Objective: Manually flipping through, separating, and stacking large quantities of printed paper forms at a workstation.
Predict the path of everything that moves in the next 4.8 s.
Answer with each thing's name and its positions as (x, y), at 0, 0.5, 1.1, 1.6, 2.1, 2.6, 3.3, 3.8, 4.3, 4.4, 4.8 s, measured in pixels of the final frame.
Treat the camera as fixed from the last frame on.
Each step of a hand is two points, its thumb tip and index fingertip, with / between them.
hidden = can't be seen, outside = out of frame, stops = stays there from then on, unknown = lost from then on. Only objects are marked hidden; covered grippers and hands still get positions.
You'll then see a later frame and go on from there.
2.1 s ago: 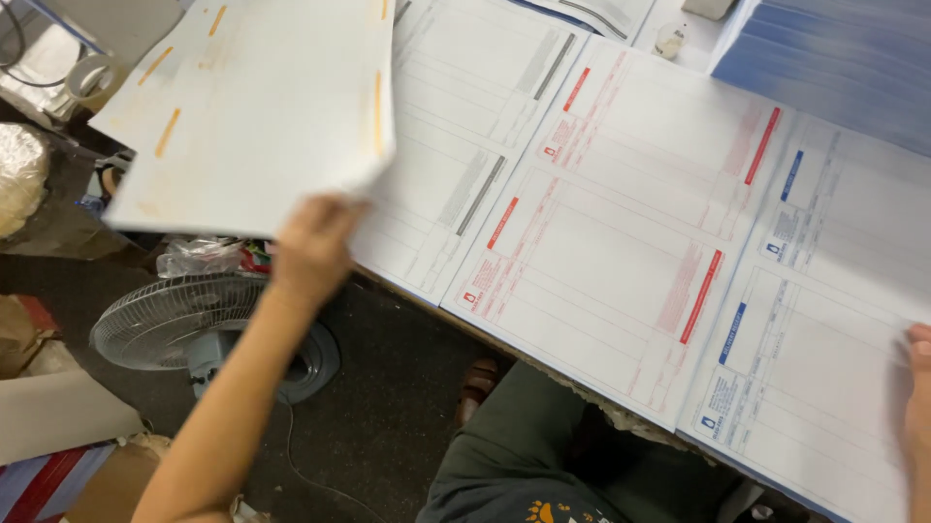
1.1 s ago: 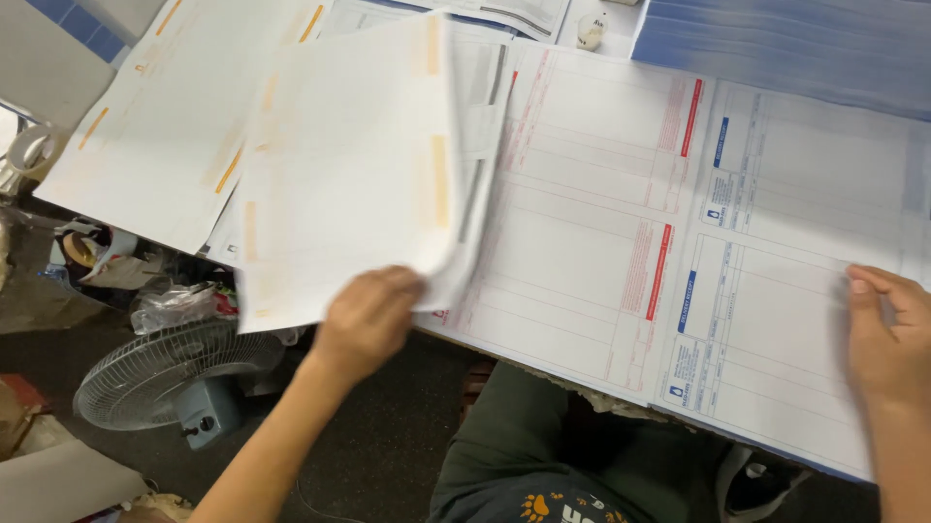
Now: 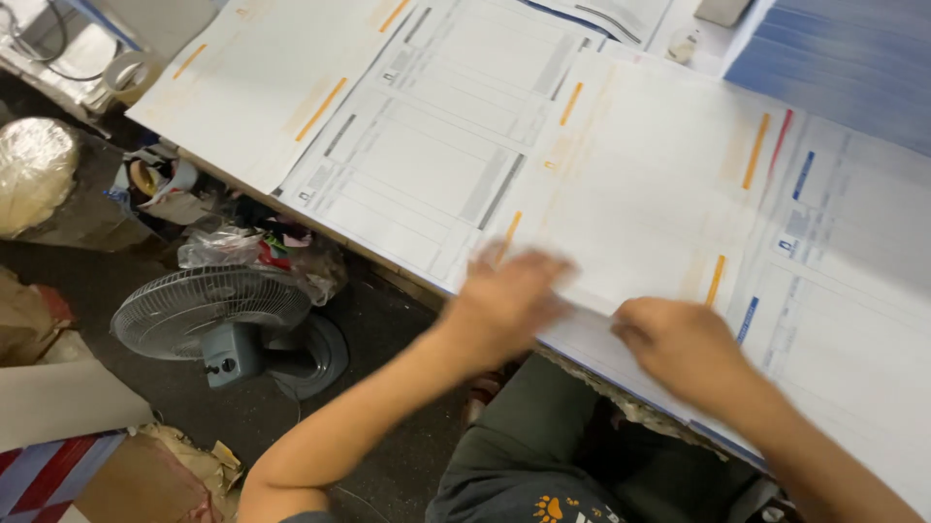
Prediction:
bundle of printed forms with orange top sheet: (640, 203) (641, 208) (643, 200) (665, 215) (735, 271) (842, 276) (846, 297) (862, 303) outside outside outside
set of orange-topped printed forms: (269, 80) (269, 80) (284, 58) (339, 125) (358, 131) (551, 147) (653, 199) (664, 197) (756, 272) (713, 244) (789, 283)
left hand: (572, 310)/(567, 266) (264, 190)/(268, 179) (207, 131)/(200, 131) (408, 269)/(418, 243) (391, 233)/(391, 227) (570, 286)/(580, 276) (632, 354)/(634, 348) (630, 331)/(635, 322) (737, 451)/(790, 453) (737, 472)/(773, 471) (757, 481)/(780, 480)
right hand: (626, 328)/(623, 321) (608, 365)/(586, 342) (596, 334)/(598, 329) (703, 242)/(705, 221) (735, 436)/(751, 443) (808, 441)/(809, 433) (790, 462)/(803, 455) (862, 430)/(865, 434) outside outside outside

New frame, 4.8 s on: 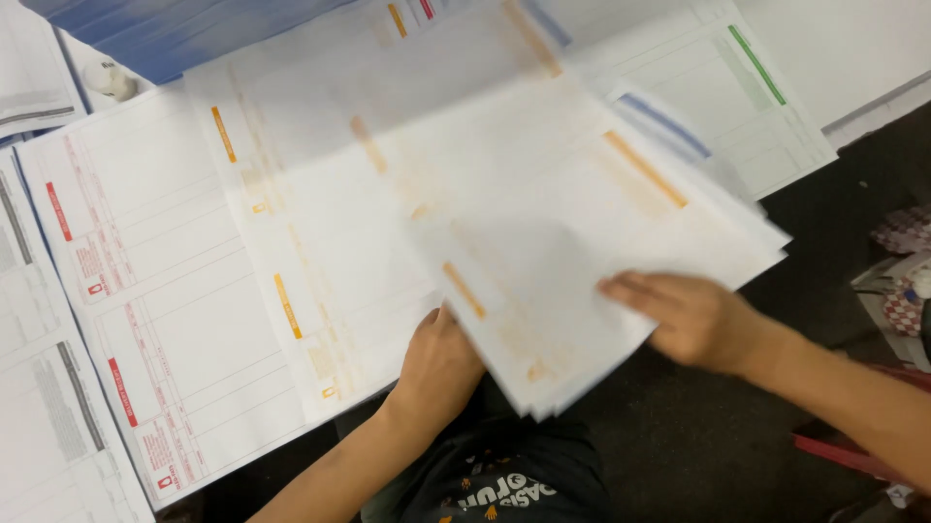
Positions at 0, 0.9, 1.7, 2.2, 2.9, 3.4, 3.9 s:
bundle of printed forms with orange top sheet: (545, 211) (671, 91) (721, 79) (672, 121) (559, 109) (634, 123) (628, 69)
set of orange-topped printed forms: (313, 218) (389, 177) (415, 183) (478, 179) (457, 16) hidden hidden
left hand: (477, 350)/(490, 329) (506, 267)/(501, 271) (522, 291)/(549, 248) (554, 343)/(546, 340) (606, 319)/(615, 299) (640, 266)/(654, 234) (676, 276)/(684, 244)
right hand: (632, 304)/(625, 298) (723, 203)/(729, 198) (794, 126)/(793, 131) (647, 228)/(680, 251) (634, 223)/(605, 170) (724, 223)/(724, 237) (719, 225)/(718, 213)

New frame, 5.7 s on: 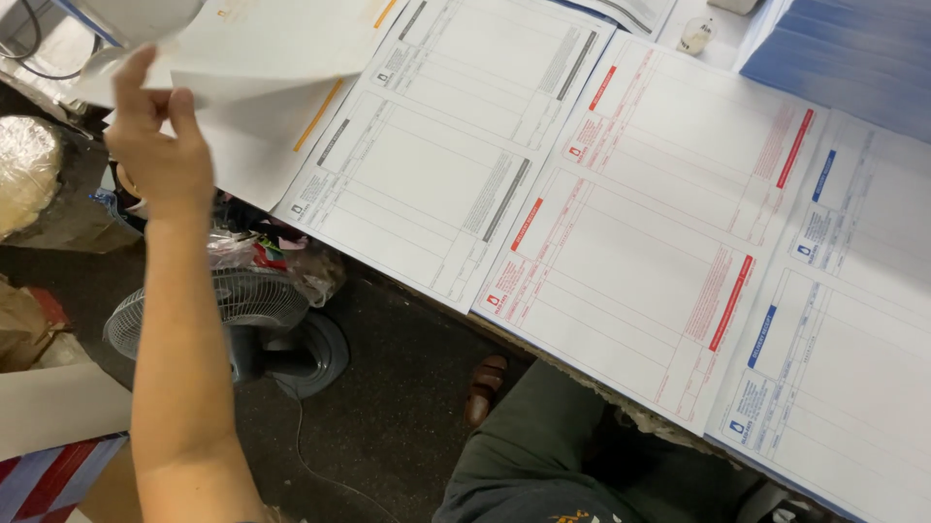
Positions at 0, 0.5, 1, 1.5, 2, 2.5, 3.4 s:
set of orange-topped printed forms: (255, 44) (339, 129) (406, 124) (639, 195) (669, 208) (770, 239) (794, 302)
left hand: (189, 97)/(184, 79) (441, 283)/(430, 239) (418, 247)/(421, 236) (640, 362)/(691, 347) (656, 362)/(648, 353) (790, 428)/(791, 409) (858, 517)/(881, 507)

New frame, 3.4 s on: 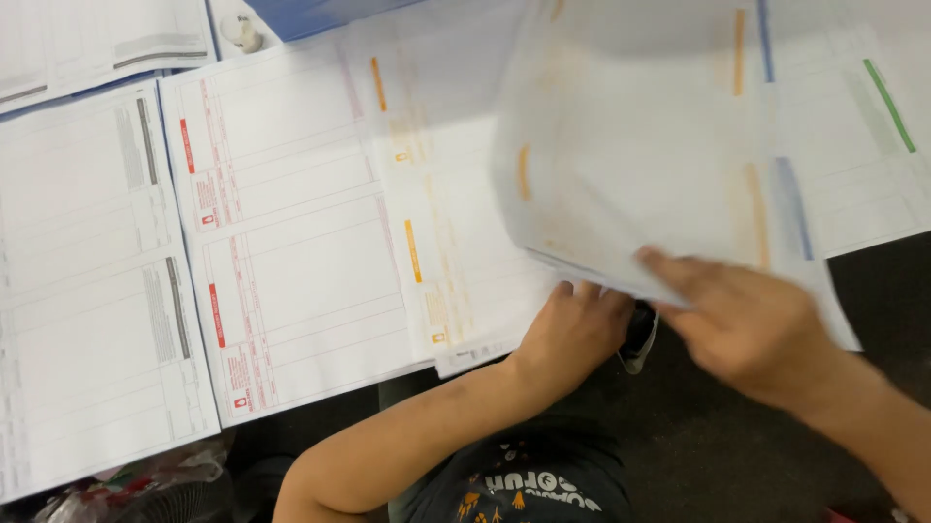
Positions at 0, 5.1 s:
left hand: (603, 320)/(611, 300) (418, 371)/(412, 359)

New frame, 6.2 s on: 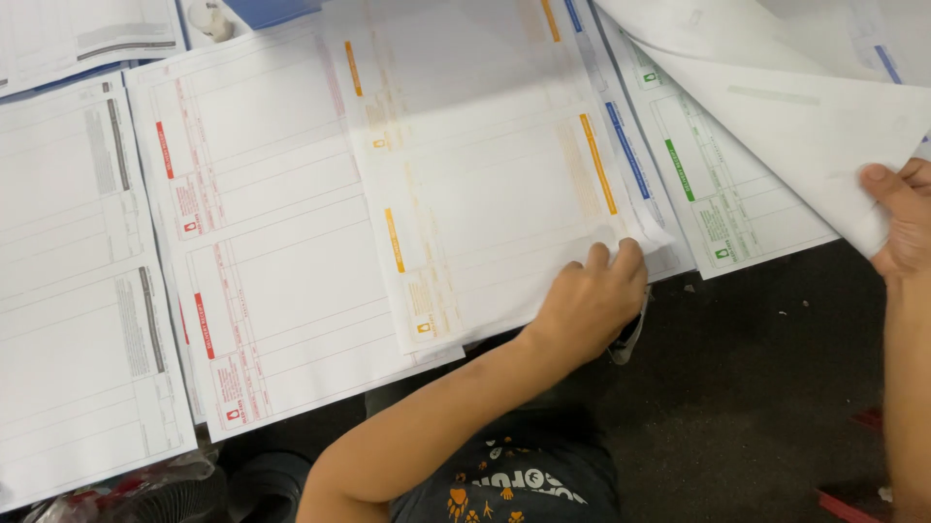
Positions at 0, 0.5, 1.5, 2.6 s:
bundle of printed forms with orange top sheet: (793, 102) (797, 104) (763, 48) (697, 102)
set of orange-topped printed forms: (487, 167) (468, 178) (521, 206) hidden
left hand: (614, 294)/(620, 275) (612, 229)/(598, 232) (610, 379)/(684, 381) (550, 334)/(547, 302)
right hand: (862, 177)/(854, 182) (867, 168)/(870, 177) (781, 233)/(804, 224) (746, 285)/(706, 241)

